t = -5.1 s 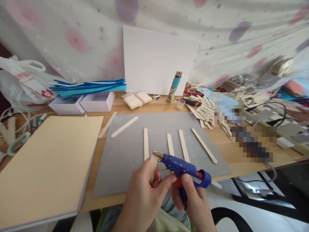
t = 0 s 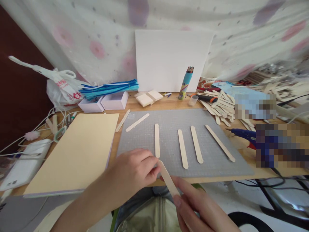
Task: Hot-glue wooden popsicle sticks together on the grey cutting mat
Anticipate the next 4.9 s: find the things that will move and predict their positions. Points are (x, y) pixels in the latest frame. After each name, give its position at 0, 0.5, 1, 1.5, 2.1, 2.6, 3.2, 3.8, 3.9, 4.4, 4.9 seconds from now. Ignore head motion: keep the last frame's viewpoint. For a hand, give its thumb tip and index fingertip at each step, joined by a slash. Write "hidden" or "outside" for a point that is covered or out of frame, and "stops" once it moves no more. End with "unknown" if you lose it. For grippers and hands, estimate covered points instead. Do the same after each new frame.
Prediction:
wooden popsicle stick: (170, 184) (174, 181) (175, 179) (176, 177) (176, 173) (175, 170) (176, 169) (177, 168) (177, 167) (172, 180) (160, 172)
left hand: (157, 164)/(158, 170) (161, 175)/(157, 184) (162, 170)/(162, 180) (166, 171)/(170, 170) (172, 177)/(170, 177) (146, 149)/(141, 162) (157, 168)/(157, 170) (154, 154)/(153, 154) (148, 151)/(150, 154) (97, 160)/(93, 186) (134, 180)/(136, 166)

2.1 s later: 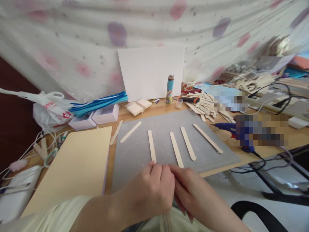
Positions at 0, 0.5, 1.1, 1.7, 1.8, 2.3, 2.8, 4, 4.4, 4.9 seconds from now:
wooden popsicle stick: (170, 174) (168, 171) (169, 170) (171, 169) (170, 168) (167, 181) (156, 175) (155, 178) (152, 176) (153, 174)
left hand: (167, 178)/(166, 179) (138, 155)/(135, 169) (152, 172)/(152, 174) (148, 159)/(147, 159) (141, 157)/(145, 160) (93, 176)/(91, 204) (132, 189)/(132, 174) (147, 170)/(153, 174) (140, 167)/(145, 169) (132, 169)/(136, 180)
right hand: (167, 177)/(169, 192) (167, 167)/(163, 181) (168, 167)/(161, 175) (163, 166)/(156, 170) (162, 166)/(157, 172) (162, 164)/(158, 172) (155, 176)/(150, 174) (154, 181)/(147, 186) (150, 178)/(147, 185) (151, 174)/(152, 187)

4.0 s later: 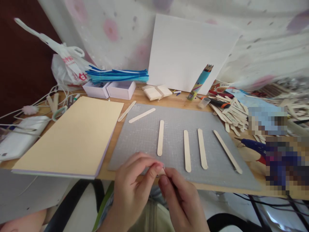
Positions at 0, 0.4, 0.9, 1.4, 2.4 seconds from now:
wooden popsicle stick: (163, 173) (159, 170) (160, 167) (159, 167) (152, 170)
left hand: (157, 162)/(162, 169) (149, 155)/(153, 159) (139, 154)/(141, 167) (138, 152)/(140, 168) (142, 153)/(147, 157)
right hand: (161, 176)/(151, 177) (157, 171)/(149, 175) (159, 167)/(154, 180) (158, 167)/(151, 178) (151, 178)/(144, 159)

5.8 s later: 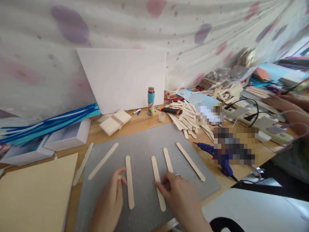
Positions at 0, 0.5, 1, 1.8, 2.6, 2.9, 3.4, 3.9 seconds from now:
wooden popsicle stick: (112, 195) (121, 179) (123, 180) hidden hidden (82, 187) (82, 182) (84, 180)
wooden popsicle stick: (130, 182) (130, 181) (130, 181) (137, 180) (144, 176) stops
wooden popsicle stick: (158, 183) (159, 172) (162, 169) (163, 167) stops
wooden popsicle stick: (169, 165) (169, 165) (169, 165) (169, 165) (175, 171) (174, 171) (170, 174) (151, 188)
left hand: (121, 177)/(126, 172) (127, 174)/(127, 179) (129, 174)/(126, 177) (134, 170)/(134, 183) (136, 164)/(132, 176) (112, 164)/(114, 169) (120, 171)/(121, 169) (137, 162)/(142, 159)
right hand: (160, 180)/(164, 185) (159, 167)/(162, 175) (162, 162)/(164, 171) (161, 162)/(167, 170) (169, 159)/(175, 165) (172, 163)/(178, 171) (165, 163)/(174, 174) (152, 187)/(158, 194)

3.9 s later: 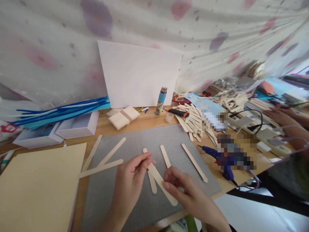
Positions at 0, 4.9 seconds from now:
blue hot glue gun: (221, 159) (178, 166)
wooden popsicle stick: (161, 182) (153, 198)
left hand: (150, 158)/(153, 155) (173, 197)/(157, 182)
right hand: (163, 182)/(167, 189) (181, 173)/(178, 182)

